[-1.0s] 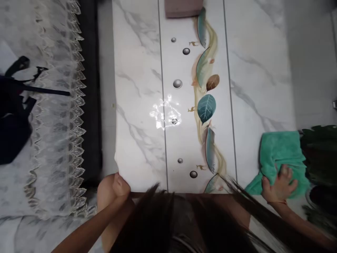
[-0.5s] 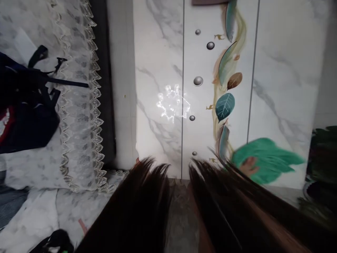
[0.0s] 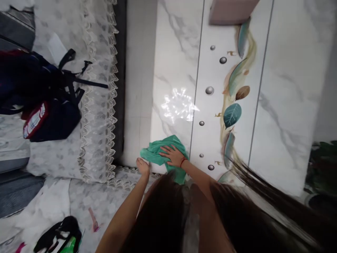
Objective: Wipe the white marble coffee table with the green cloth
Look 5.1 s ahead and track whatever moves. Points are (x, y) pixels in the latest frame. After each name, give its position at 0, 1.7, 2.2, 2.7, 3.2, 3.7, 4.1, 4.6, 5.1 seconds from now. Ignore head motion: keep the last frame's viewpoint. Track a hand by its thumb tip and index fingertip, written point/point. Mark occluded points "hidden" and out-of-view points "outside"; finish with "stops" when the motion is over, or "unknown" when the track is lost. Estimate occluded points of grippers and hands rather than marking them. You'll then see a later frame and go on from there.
green cloth: (167, 155) (185, 136) (189, 89) (206, 149) (211, 125) (222, 72) (221, 109) (219, 160) (241, 101)
right hand: (166, 161)/(158, 154) (185, 144)/(180, 143) (191, 95)/(185, 90) (202, 144)/(193, 136) (214, 114)/(206, 110) (224, 76)/(221, 67) (221, 116)/(215, 105) (224, 173)/(212, 164) (247, 98)/(239, 91)

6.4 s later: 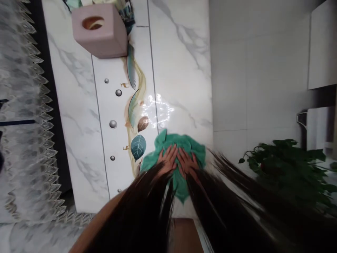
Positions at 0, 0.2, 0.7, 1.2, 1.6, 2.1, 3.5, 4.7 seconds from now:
green cloth: (175, 160) (181, 96) (180, 60) (187, 100) (190, 171) (189, 163) (119, 118) (89, 163)
left hand: (177, 159)/(180, 146) (181, 96)/(183, 81) (189, 57)/(188, 45) (198, 113)/(199, 97) (194, 190)/(198, 176) unknown
right hand: (177, 165)/(173, 153) (184, 98)/(181, 86) (191, 58)/(203, 44) (201, 115)/(210, 110) (198, 191)/(202, 176) (188, 171)/(193, 158) (129, 124)/(124, 112) (88, 172)/(84, 162)

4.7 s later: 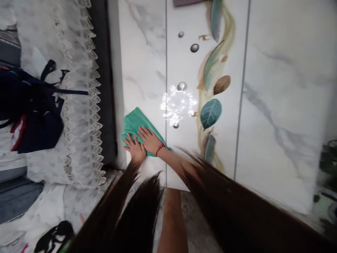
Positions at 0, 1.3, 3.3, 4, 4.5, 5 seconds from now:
green cloth: (142, 134) (142, 149) (149, 147) (146, 60) (164, 136) (179, 151)
left hand: (142, 143)/(135, 135) (138, 164)/(142, 150) (148, 155)/(151, 149) (147, 72)/(146, 62) (166, 149)/(169, 139) (181, 149)/(185, 141)
right hand: (143, 141)/(138, 132) (140, 165)/(133, 153) (148, 152)/(146, 142) (148, 71)/(148, 56) (166, 151)/(163, 139) (182, 166)/(173, 159)

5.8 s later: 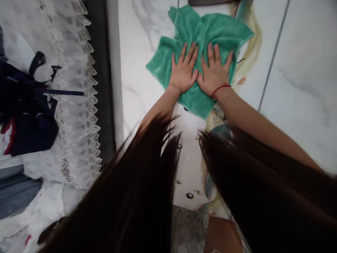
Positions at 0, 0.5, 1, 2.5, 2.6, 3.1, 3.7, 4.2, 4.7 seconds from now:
green cloth: (199, 56) (202, 166) (222, 156) (260, 167) (275, 148) outside (279, 171) (227, 187) (143, 166)
left hand: (198, 72)/(196, 55) (205, 183)/(207, 170) (222, 155)/(231, 142) (264, 176)/(270, 167) (278, 152)/(286, 138) outside (309, 196)/(317, 188) (212, 202)/(219, 194) (151, 185)/(147, 167)
right hand: (200, 72)/(205, 76) (205, 184)/(198, 173) (227, 145)/(225, 133) (264, 179)/(252, 161) (280, 154)/(275, 137) outside (309, 193)/(295, 183) (212, 198)/(211, 185) (134, 178)/(129, 171)

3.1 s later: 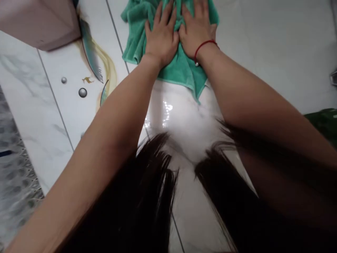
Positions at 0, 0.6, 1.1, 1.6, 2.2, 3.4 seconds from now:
green cloth: (171, 39) (210, 171) (177, 207) (80, 219) (196, 167) (87, 144)
left hand: (174, 35)/(175, 8) (235, 191)/(244, 176) (160, 237)/(171, 221) (88, 244)/(83, 219) (202, 181)/(206, 162) (97, 145)/(89, 134)
right hand: (181, 27)/(187, 21) (237, 187)/(233, 176) (161, 231)/(166, 210) (70, 242)/(65, 233) (205, 178)/(208, 157) (97, 140)/(91, 125)

